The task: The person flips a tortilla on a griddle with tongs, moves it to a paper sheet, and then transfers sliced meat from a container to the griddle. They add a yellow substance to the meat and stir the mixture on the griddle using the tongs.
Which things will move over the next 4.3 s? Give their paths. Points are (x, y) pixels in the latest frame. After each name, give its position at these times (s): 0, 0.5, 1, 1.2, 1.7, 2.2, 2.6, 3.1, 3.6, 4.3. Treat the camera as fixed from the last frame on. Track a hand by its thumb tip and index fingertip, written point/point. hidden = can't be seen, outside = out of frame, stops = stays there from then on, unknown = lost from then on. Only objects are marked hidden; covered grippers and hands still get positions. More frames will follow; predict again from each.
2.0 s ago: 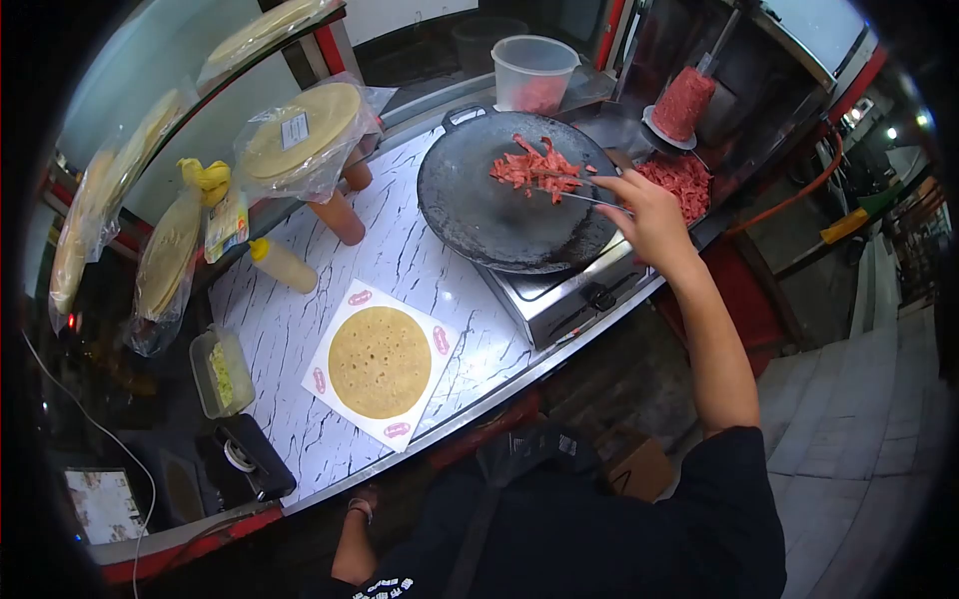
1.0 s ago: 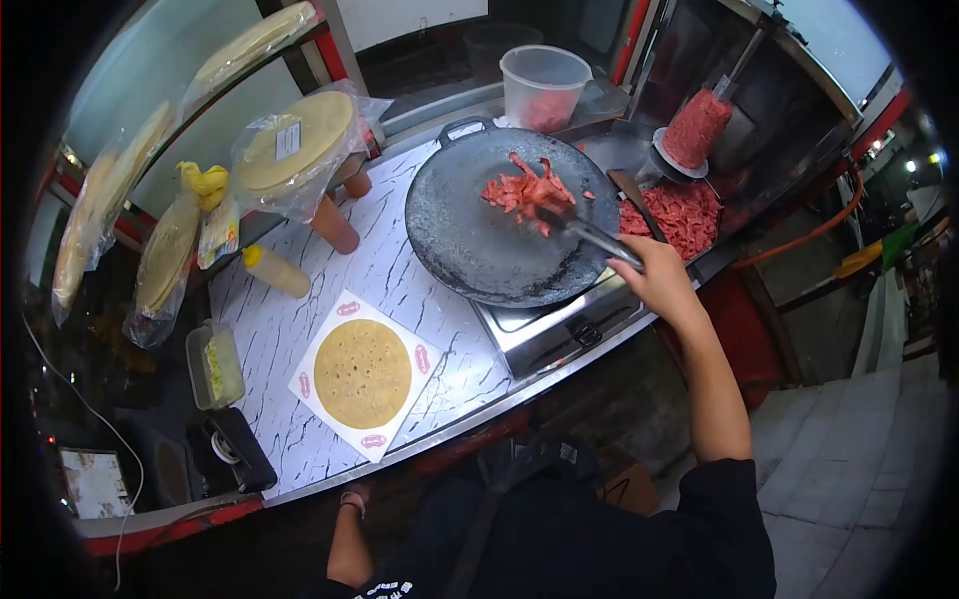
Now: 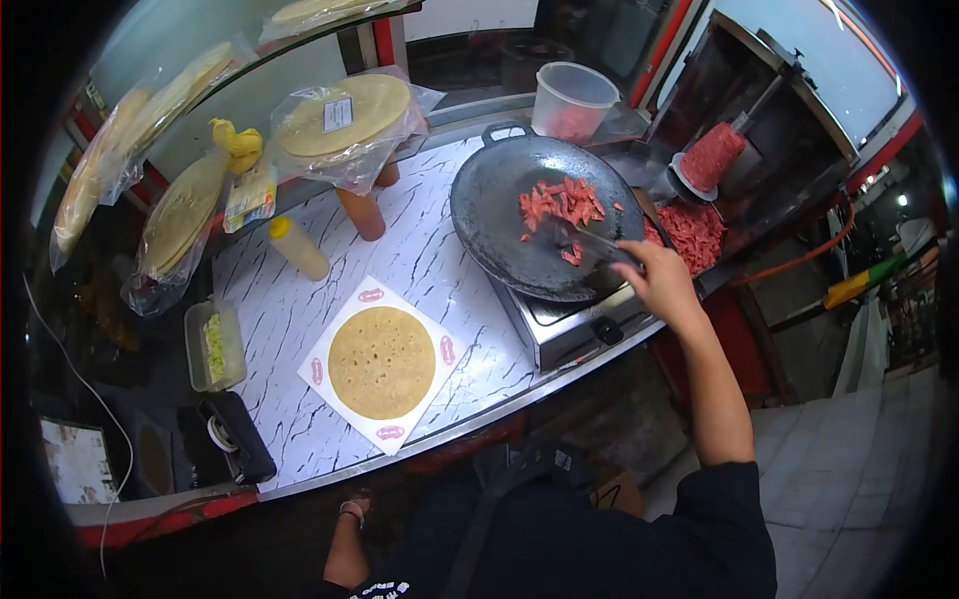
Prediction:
metal tongs with black tips: (593, 244) (623, 211) (631, 237) (620, 212) (622, 191) (633, 189) (624, 194) (574, 187) (611, 202) (620, 232)
portion of sliced red meat: (560, 205) (566, 195) (586, 195) (589, 193) (582, 183) (570, 197) (571, 196) (560, 206) (562, 213) (554, 205)
left hand: (369, 495)/(366, 494) (374, 502)/(373, 502) (385, 491)/(387, 487) (402, 490)/(404, 487) (432, 485)/(432, 485) (439, 486)/(435, 484) (438, 487)/(438, 485) (424, 496)/(422, 491) (404, 495)/(404, 493) (424, 487)/(424, 485)
right hand: (618, 263)/(623, 242) (639, 227)/(645, 211) (657, 253)/(656, 235) (644, 233)/(644, 215) (643, 206)/(642, 191) (652, 203)/(650, 188) (647, 208)/(644, 191) (603, 204)/(602, 185) (631, 215)/(634, 199) (647, 250)/(645, 230)

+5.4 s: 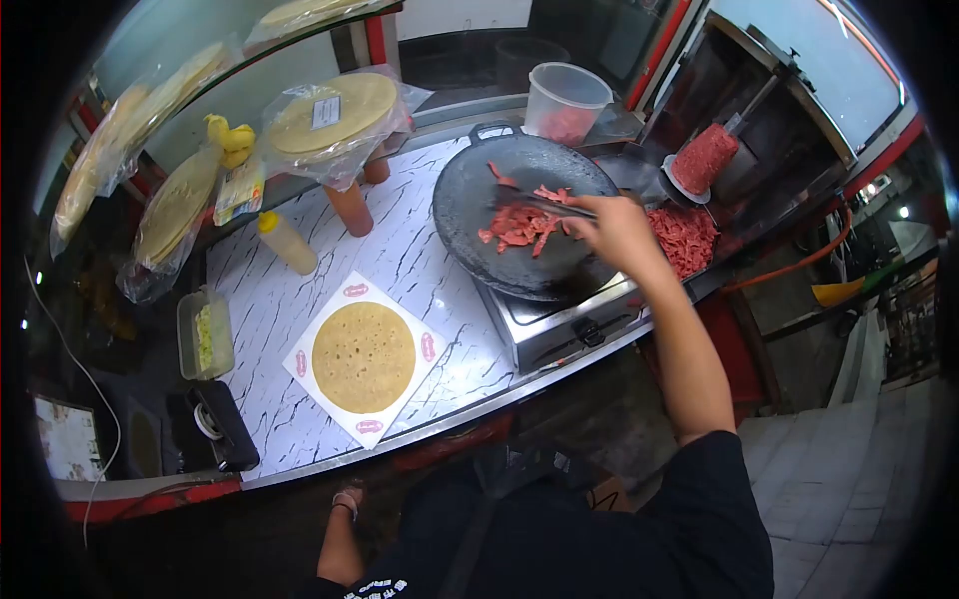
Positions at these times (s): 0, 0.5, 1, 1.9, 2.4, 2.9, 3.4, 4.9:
metal tongs with black tips: (545, 207) (594, 237) (617, 201) (718, 235) (581, 206) (549, 212) (572, 244) (628, 231)
portion of sliced red meat: (524, 220) (520, 214) (521, 213) (521, 213) (519, 208) (520, 209) (528, 201) (547, 192)
left hand: (365, 490)/(363, 476) (365, 507)/(362, 502) (380, 493)/(375, 487) (400, 461)/(401, 462) (388, 484)/(385, 486) (362, 488)/(357, 484) (353, 482)/(349, 481) (358, 484)/(358, 483)
right hand: (568, 215)/(572, 199) (605, 254)/(616, 241) (630, 226)/(636, 212) (759, 230)/(742, 214) (611, 227)/(606, 209) (585, 236)/(591, 213) (595, 262)/(601, 240) (648, 252)/(650, 244)

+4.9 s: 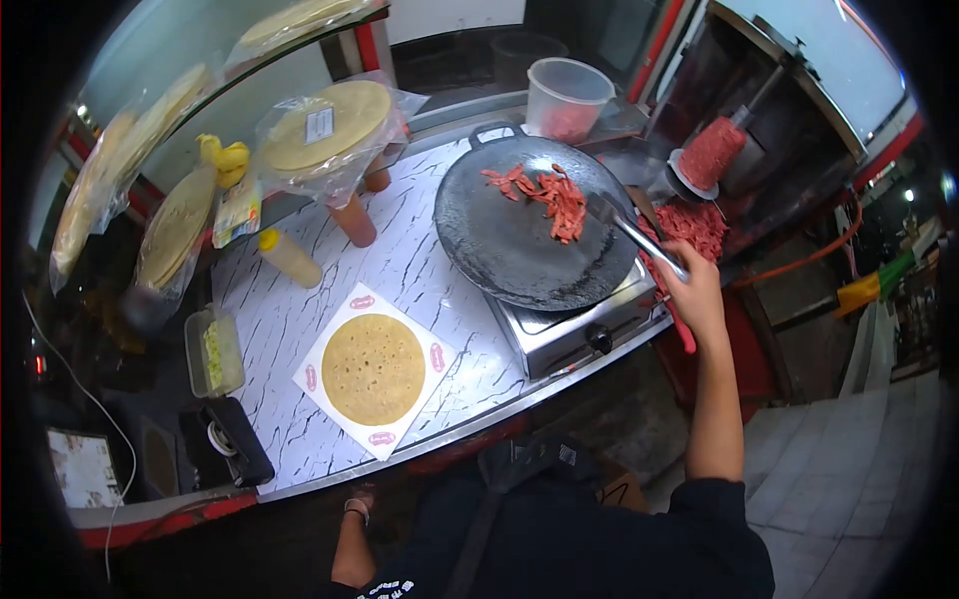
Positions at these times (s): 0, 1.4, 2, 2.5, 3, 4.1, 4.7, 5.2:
metal tongs with black tips: (637, 235) (645, 165) (579, 190) (614, 155) (599, 187) (628, 176) (637, 185) (644, 180)
portion of sliced red meat: (551, 198) (579, 161) (580, 161) (597, 166) (594, 167) (628, 171) stops
left hand: (373, 490)/(374, 489) (424, 478)/(419, 472) (407, 458)/(408, 459) (393, 496)/(394, 491) (385, 475)/(388, 474) (405, 480)/(407, 479) (425, 480)/(427, 480) (422, 475)/(419, 470)
right hand: (657, 257)/(660, 248) (668, 187)/(664, 170) (599, 211)/(591, 191) (633, 191)/(631, 170) (595, 211)/(597, 188) (657, 208)/(651, 187) (657, 203)/(647, 181) (660, 196)/(652, 187)

